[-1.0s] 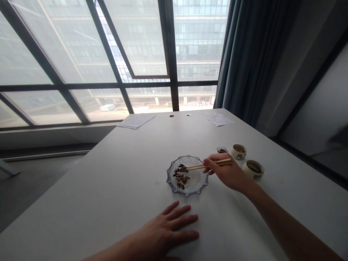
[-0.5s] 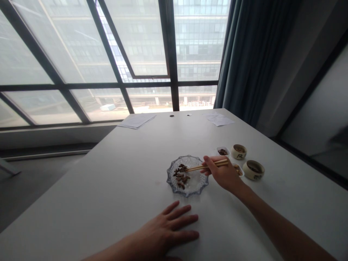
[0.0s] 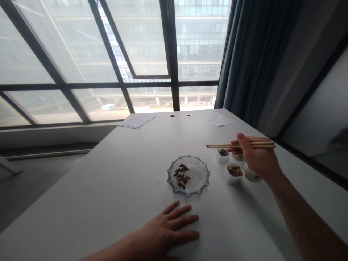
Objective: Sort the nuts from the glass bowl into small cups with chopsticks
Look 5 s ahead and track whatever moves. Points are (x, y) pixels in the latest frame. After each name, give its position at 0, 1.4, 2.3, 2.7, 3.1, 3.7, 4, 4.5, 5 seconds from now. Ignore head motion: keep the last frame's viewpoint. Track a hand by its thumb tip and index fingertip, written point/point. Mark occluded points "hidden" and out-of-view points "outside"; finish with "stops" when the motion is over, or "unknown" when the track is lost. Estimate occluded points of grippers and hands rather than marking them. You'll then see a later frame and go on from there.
pair of wooden chopsticks: (241, 146) (204, 166) (248, 142) (252, 142) (247, 142) (205, 167) (204, 168) (236, 146) (252, 142)
right hand: (234, 134)/(231, 144) (199, 164)/(198, 170) (239, 132)/(237, 140) (242, 132)/(244, 140) (238, 133)/(235, 140) (199, 163)/(199, 172) (199, 161)/(198, 169) (229, 136)/(226, 144) (244, 132)/(244, 139)

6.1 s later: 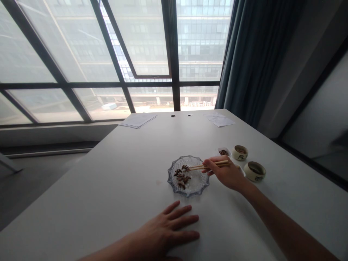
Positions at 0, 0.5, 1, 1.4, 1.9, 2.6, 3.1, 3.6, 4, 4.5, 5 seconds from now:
pair of wooden chopsticks: (209, 166) (210, 164) (255, 141) (256, 142) (219, 159) (208, 166) (259, 140) (256, 141) (216, 161) (209, 165) (227, 153)
right hand: (203, 160)/(202, 167) (207, 152)/(206, 162) (248, 130)/(245, 139) (247, 132)/(247, 139) (212, 154)/(212, 159) (205, 155)/(204, 164) (251, 129)/(247, 138) (247, 129)/(245, 137) (212, 151)/(210, 159) (205, 157)/(204, 165) (221, 143)/(220, 152)

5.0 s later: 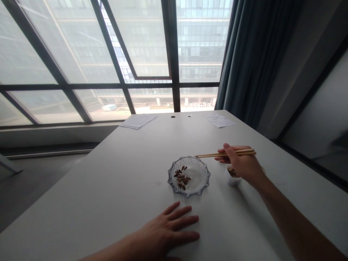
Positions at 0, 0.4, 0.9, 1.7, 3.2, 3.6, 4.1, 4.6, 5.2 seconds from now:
pair of wooden chopsticks: (226, 154) (263, 139) (261, 140) (208, 167) (252, 146) (226, 154) (203, 169) (207, 167) (257, 144)
small brown nut: (197, 157) (223, 139) hidden hidden hidden hidden hidden hidden hidden
small brown nut: hidden hidden hidden hidden hidden hidden (183, 168) (185, 165) (227, 147)
right hand: (220, 143)/(220, 152) (258, 130)/(252, 137) (254, 131)/(250, 138) (202, 162)/(201, 169) (243, 137)/(245, 143) (220, 146)/(217, 152) (198, 164)/(197, 170) (202, 158)/(201, 166) (249, 134)/(247, 142)

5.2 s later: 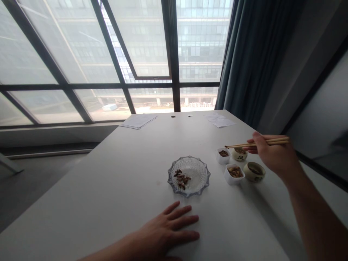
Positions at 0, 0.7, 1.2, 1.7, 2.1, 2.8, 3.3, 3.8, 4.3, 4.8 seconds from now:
pair of wooden chopsticks: (257, 144) (231, 152) (209, 170) (212, 168) (248, 146) (224, 157) (203, 171) (206, 169) (213, 162) (267, 138)
small brown nut: hidden hidden hidden (188, 177) (212, 147) hidden hidden hidden hidden hidden
small brown nut: hidden hidden hidden hidden hidden hidden hidden hidden (186, 167) (225, 139)
right hand: (249, 133)/(247, 141) (223, 145)/(220, 150) (202, 162)/(204, 172) (206, 156)/(207, 168) (240, 134)/(236, 145) (218, 149)/(215, 156) (199, 164)/(197, 172) (202, 160)/(201, 167) (208, 151)/(208, 161) (260, 127)/(254, 136)

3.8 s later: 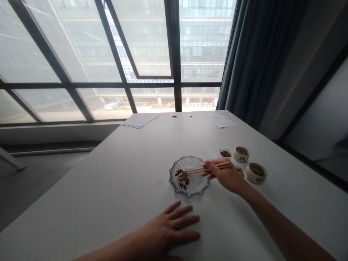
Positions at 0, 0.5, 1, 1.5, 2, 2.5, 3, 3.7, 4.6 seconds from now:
pair of wooden chopsticks: (208, 169) (214, 162) (270, 139) (262, 140) (207, 171) (207, 171) (259, 142) (258, 143) (211, 174)
small brown nut: hidden (187, 167) (227, 139) hidden hidden hidden hidden hidden hidden
right hand: (204, 160)/(203, 168) (210, 151)/(209, 161) (262, 128)/(257, 137) (254, 128)/(250, 137) (202, 164)/(200, 172) (203, 162)/(201, 169) (251, 132)/(247, 139) (250, 133)/(247, 140) (204, 170)/(205, 179)

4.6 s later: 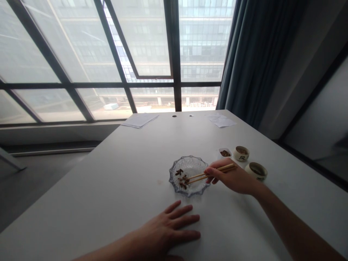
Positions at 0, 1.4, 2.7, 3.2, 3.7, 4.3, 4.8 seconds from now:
pair of wooden chopsticks: (212, 173) (255, 142) (210, 171) (210, 171) (249, 143) (257, 140) (252, 140)
small brown nut: hidden hidden hidden hidden (215, 142) (226, 140) hidden
left hand: outside/(202, 239) outside/(202, 239) outside/(202, 238) outside/(202, 239) outside/(201, 238) (180, 252)/(199, 238) (175, 245)/(191, 234)
right hand: (204, 170)/(205, 179) (250, 130)/(245, 140) (203, 165)/(204, 173) (204, 161)/(203, 170) (243, 133)/(239, 141) (252, 127)/(249, 138) (247, 128)/(242, 139)

